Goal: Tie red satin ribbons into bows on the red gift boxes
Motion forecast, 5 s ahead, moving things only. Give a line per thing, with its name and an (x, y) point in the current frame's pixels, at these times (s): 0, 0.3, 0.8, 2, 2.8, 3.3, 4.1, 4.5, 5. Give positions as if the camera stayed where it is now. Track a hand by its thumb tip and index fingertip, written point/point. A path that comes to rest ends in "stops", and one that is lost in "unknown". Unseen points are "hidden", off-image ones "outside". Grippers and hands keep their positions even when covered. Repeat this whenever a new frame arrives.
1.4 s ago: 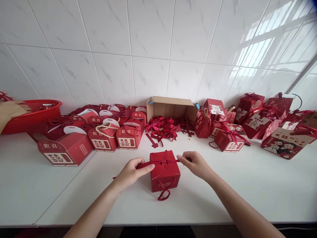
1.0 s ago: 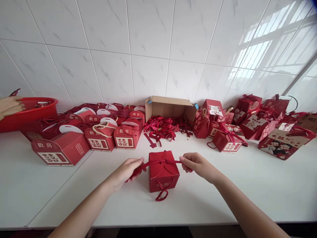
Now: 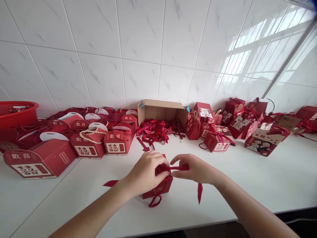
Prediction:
square red gift box with cord handle: (159, 183) (161, 182) (162, 181) (158, 185) (154, 188) (153, 189) (154, 190) (153, 189) (157, 196)
red satin ribbon: (167, 169) (168, 169) (169, 162) (155, 164) (156, 164) (156, 167) (154, 167) (156, 166) (159, 177)
left hand: (168, 172)/(169, 170) (168, 169)/(168, 171) (161, 163)/(162, 163) (147, 157)/(141, 172) (151, 161)/(151, 162) (153, 170)/(153, 171) (151, 167)/(153, 167) (153, 166)/(154, 165) (155, 174)/(158, 176)
right hand: (172, 173)/(175, 172) (174, 170)/(185, 177) (180, 159)/(185, 173) (158, 161)/(156, 165) (155, 161)/(158, 162) (155, 164)/(164, 160) (155, 168)/(154, 176) (156, 164)/(152, 172) (167, 173)/(165, 176)

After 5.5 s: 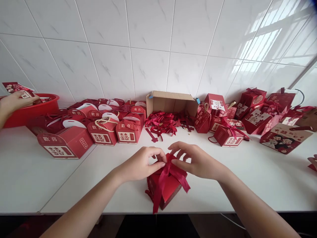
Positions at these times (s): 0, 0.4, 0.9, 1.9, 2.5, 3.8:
red satin ribbon: (168, 165) (166, 170) (165, 168) (166, 169) (171, 167) (173, 170)
left hand: (164, 163)/(168, 165) (162, 159)/(165, 163) (158, 164)/(160, 163) (171, 162)/(159, 160) (174, 165)/(160, 165) (175, 168)/(156, 162)
right hand: (176, 161)/(170, 155) (177, 168)/(161, 172) (174, 174)/(160, 176) (174, 173)/(163, 177) (179, 162)/(182, 158) (181, 161)/(188, 166)

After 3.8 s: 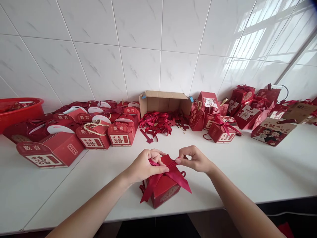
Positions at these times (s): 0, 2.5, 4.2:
red gift box with rounded flaps: (122, 133) hidden (134, 139)
right hand: (176, 162)/(183, 166) (169, 126)/(169, 125) unknown

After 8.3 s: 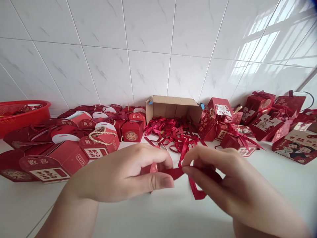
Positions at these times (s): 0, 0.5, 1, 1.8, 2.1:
red satin ribbon: (191, 180) (196, 153) (191, 197) (176, 204) (178, 204)
tangled bunch of red ribbons: (188, 142) (188, 142) (188, 142) (189, 149) (187, 150)
left hand: (176, 174)/(168, 183) (164, 150)/(162, 152) (166, 145)/(160, 152) (154, 211)/(147, 214) (155, 205)/(150, 207)
right hand: (189, 172)/(190, 183) (202, 151)/(204, 159) (198, 168)/(190, 136) (187, 137)/(191, 140) (186, 138)/(186, 139)

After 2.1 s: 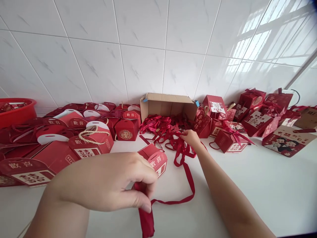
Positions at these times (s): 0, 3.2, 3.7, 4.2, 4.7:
red gift box with rounded flaps: (154, 160) (154, 160) (154, 160) (154, 160) (149, 168)
red satin ribbon: (171, 202) (170, 201) (168, 196) (165, 195) (168, 197)
tangled bunch of red ribbons: (183, 147) (195, 124) hidden hidden hidden
left hand: (148, 205)/(142, 207) (148, 197)/(138, 203) (158, 170)/(152, 180) (158, 147)/(157, 154) (147, 155)/(148, 158)
right hand: (181, 136)/(181, 136) (202, 104)/(202, 108) (169, 154)/(155, 169) (161, 156)/(166, 163) (169, 157)/(178, 161)

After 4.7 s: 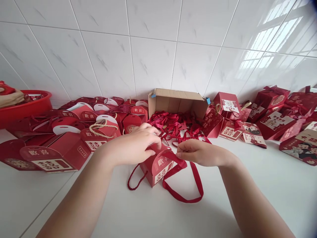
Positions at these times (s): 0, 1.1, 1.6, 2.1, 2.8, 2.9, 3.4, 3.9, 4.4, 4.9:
red satin ribbon: (176, 196) (176, 196) (170, 190) (207, 144) (176, 159) stops
left hand: (155, 151)/(156, 154) (157, 148)/(154, 154) (160, 137)/(156, 137) (146, 147)/(145, 149) (152, 142)/(158, 134) (152, 142)/(158, 134) (151, 142)/(158, 134) (151, 144)/(158, 134) stops
right hand: (178, 155)/(187, 160) (168, 154)/(181, 158) (172, 135)/(175, 142) (297, 114)/(277, 120) (167, 146)/(170, 150) (166, 146)/(172, 150) (167, 146)/(169, 150) (165, 146)/(166, 151) (168, 146)/(167, 149) (167, 147)/(166, 148)

